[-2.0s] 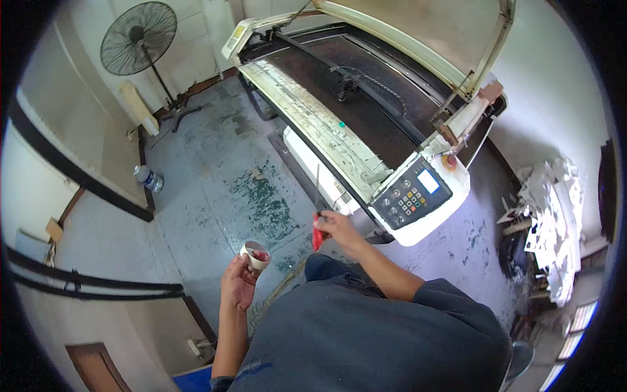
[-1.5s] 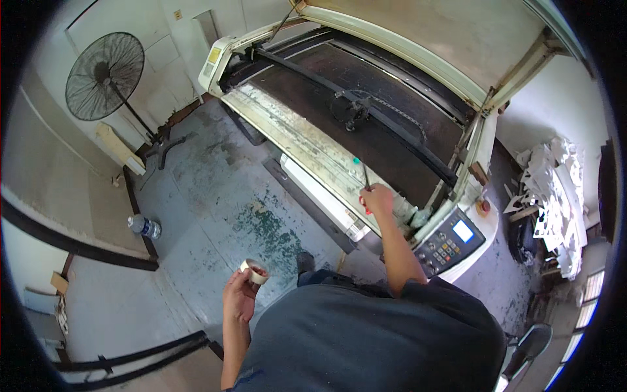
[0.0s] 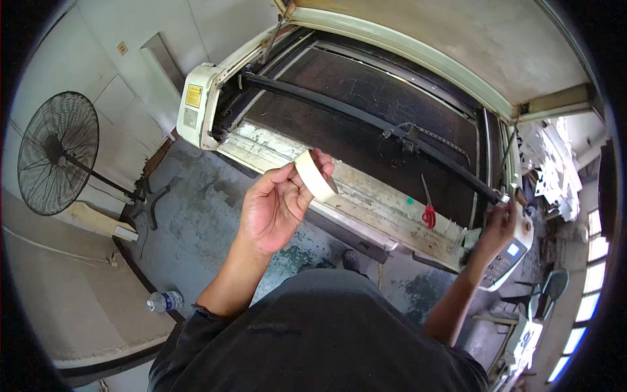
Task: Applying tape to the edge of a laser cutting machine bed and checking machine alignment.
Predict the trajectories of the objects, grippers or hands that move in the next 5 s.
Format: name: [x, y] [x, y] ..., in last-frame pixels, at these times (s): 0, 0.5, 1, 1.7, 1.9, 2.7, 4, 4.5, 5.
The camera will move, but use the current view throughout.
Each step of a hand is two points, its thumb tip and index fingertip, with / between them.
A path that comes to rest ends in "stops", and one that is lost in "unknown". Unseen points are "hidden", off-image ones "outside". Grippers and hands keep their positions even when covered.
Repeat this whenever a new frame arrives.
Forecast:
roll of masking tape: [316, 175] [341, 163] [311, 173] [282, 155] [287, 155] [289, 147] [293, 153] [287, 148] [286, 149]
slim metal utility knife: [512, 195] [396, 149] [430, 178] [354, 202] [355, 198] [350, 187] [345, 183] [343, 186] [345, 190]
left hand: [285, 166]/[313, 151] [334, 175]/[343, 144] [305, 182]/[313, 155] [295, 185]/[286, 132] [283, 171]/[291, 134] [291, 159]/[292, 126] [281, 151]/[292, 130] [276, 148]/[287, 125] [274, 146]/[286, 126]
right hand: [502, 207]/[509, 197] [408, 173]/[406, 159] [446, 174]/[443, 156] [360, 218]/[350, 197] [361, 210]/[348, 187] [352, 200]/[336, 176] [346, 194]/[331, 169] [346, 200]/[326, 168] [348, 205]/[326, 172]

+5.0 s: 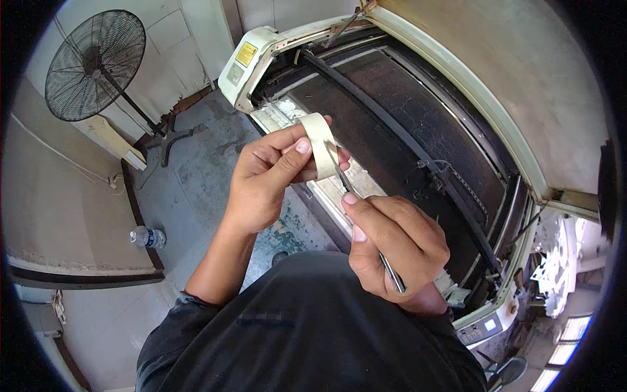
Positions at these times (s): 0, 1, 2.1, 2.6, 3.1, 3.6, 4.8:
slim metal utility knife: [364, 217] [361, 226] [358, 232] [367, 229] stops
left hand: [307, 139]/[328, 121] [296, 128]/[323, 122] [288, 126]/[318, 120] [303, 156]/[328, 128] [306, 159]/[328, 129] [315, 159]/[332, 127] [306, 150]/[327, 121]
right hand: [360, 232]/[353, 192] [360, 240]/[350, 205] [359, 245]/[348, 213] [366, 247]/[360, 217] [363, 246]/[356, 217] [367, 244]/[361, 214] [370, 244]/[356, 217]

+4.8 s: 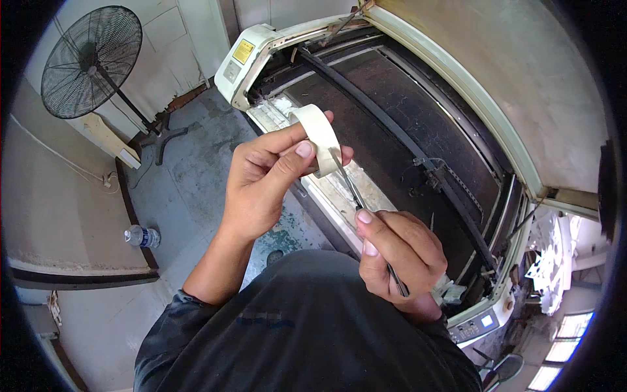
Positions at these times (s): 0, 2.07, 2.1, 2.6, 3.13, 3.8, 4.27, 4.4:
roll of masking tape: [317, 140] [308, 144] [310, 149] [319, 224] [351, 297] [372, 313] [386, 251] [386, 239]
slim metal utility knife: [368, 221] [333, 227] [336, 229] [378, 328] [407, 372] [510, 296] hidden hidden
left hand: [309, 143]/[330, 116] [284, 123]/[314, 122] [287, 127]/[316, 126] [324, 202]/[328, 215] [356, 289]/[356, 289] [358, 302]/[383, 297] [372, 252]/[397, 231] [375, 243]/[397, 221]
right hand: [373, 237]/[360, 209] [331, 233]/[331, 212] [328, 236]/[330, 216] [372, 327]/[380, 323] [400, 374]/[404, 371] [503, 302]/[506, 298] [503, 304]/[510, 298] [503, 307]/[514, 299]

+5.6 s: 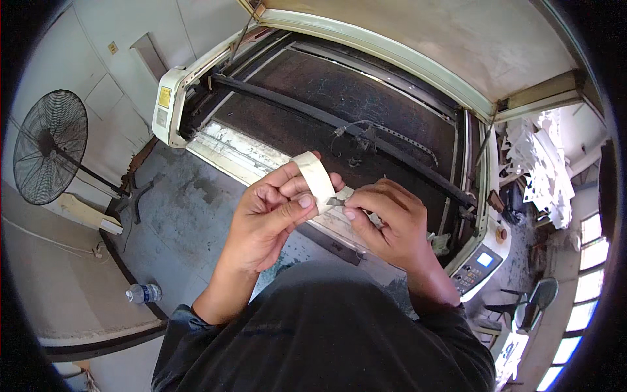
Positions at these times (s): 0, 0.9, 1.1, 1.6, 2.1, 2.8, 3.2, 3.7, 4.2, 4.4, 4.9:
roll of masking tape: [315, 181] [300, 196] [299, 198] [299, 196] [303, 195] [337, 201] [354, 199] [352, 199] [350, 201] [353, 201] [381, 219]
small metal blade: [337, 202] [325, 215] [324, 215] [322, 214] [324, 210] [357, 217] [374, 215] [369, 214] [369, 210] [374, 210] [457, 208]
left hand: [311, 196]/[316, 157] [297, 217]/[302, 168] [295, 215]/[300, 169] [294, 212]/[303, 170] [298, 208]/[305, 170] [326, 205]/[338, 180] [345, 204]/[356, 179] [346, 204]/[356, 180] [343, 206]/[352, 182] [346, 207]/[354, 184] [370, 223]/[378, 204]
right hand: [346, 214]/[351, 200] [329, 223]/[332, 203] [327, 224]/[330, 204] [332, 225]/[319, 208] [333, 218]/[323, 207] [361, 227]/[362, 202] [377, 226]/[376, 201] [375, 227]/[371, 207] [375, 217]/[368, 204] [378, 216]/[371, 201] [459, 224]/[463, 217]

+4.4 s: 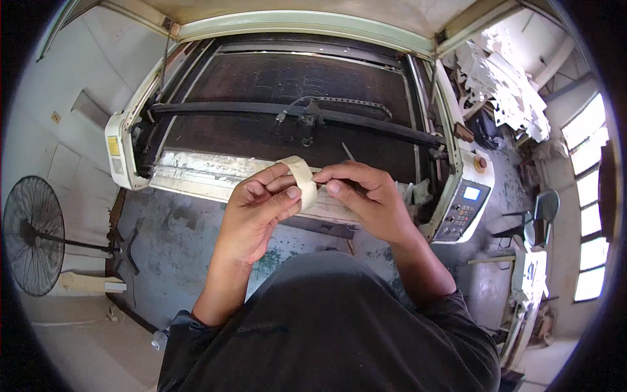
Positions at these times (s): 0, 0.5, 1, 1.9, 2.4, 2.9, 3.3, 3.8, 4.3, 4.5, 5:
roll of masking tape: [299, 182] [342, 189] [353, 187] [338, 189] [295, 181] [288, 183] [288, 186] [288, 187] [287, 188] [273, 188] [270, 187]
small metal blade: [321, 184] [421, 152] [465, 148] hidden hidden hidden hidden hidden hidden hidden hidden
small piece of masking tape: hidden hidden hidden hidden hidden [317, 183] [319, 186] [318, 187] [302, 196] [338, 188] [356, 180]
left hand: [292, 192]/[296, 165] [330, 197]/[334, 175] [340, 193]/[343, 173] [323, 203]/[326, 175] [306, 207]/[295, 173] [292, 209]/[296, 188] [288, 214]/[296, 194] [292, 215]/[296, 192] [279, 184]/[297, 175] [262, 183]/[277, 173] [282, 195]/[278, 197]
right hand: [327, 190]/[315, 176] [429, 167]/[431, 159] [466, 154]/[468, 150] [355, 197]/[355, 181] [324, 202]/[326, 193] [335, 191]/[334, 180] [338, 187]/[338, 177] [337, 193]/[337, 179] [323, 213]/[311, 195] [326, 193]/[328, 181] [368, 181]/[359, 177]

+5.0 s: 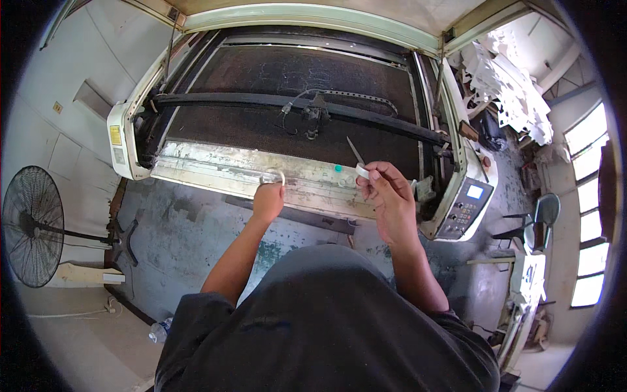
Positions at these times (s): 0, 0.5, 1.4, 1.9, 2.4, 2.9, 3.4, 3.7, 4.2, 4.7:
roll of masking tape: [273, 179] hidden hidden hidden [287, 183] stops
small piece of masking tape: [362, 172] [348, 184] [325, 146] [325, 137] [317, 141] stops
left hand: [285, 187]/[280, 190] [316, 194]/[314, 179] [321, 152]/[317, 147] [322, 140]/[320, 133] [311, 151]/[315, 138] [313, 146]/[313, 145] [314, 144]/[316, 145] [313, 144]/[316, 144] [314, 141]/[316, 142] [317, 138]/[317, 142]
right hand: [374, 174]/[365, 170] [361, 185]/[356, 179] [361, 144]/[353, 139] [332, 125]/[324, 130] [323, 140]/[321, 141] [323, 140]/[323, 144] [321, 137]/[323, 142] [321, 135]/[323, 140] [320, 136]/[322, 141] [325, 139]/[324, 140]

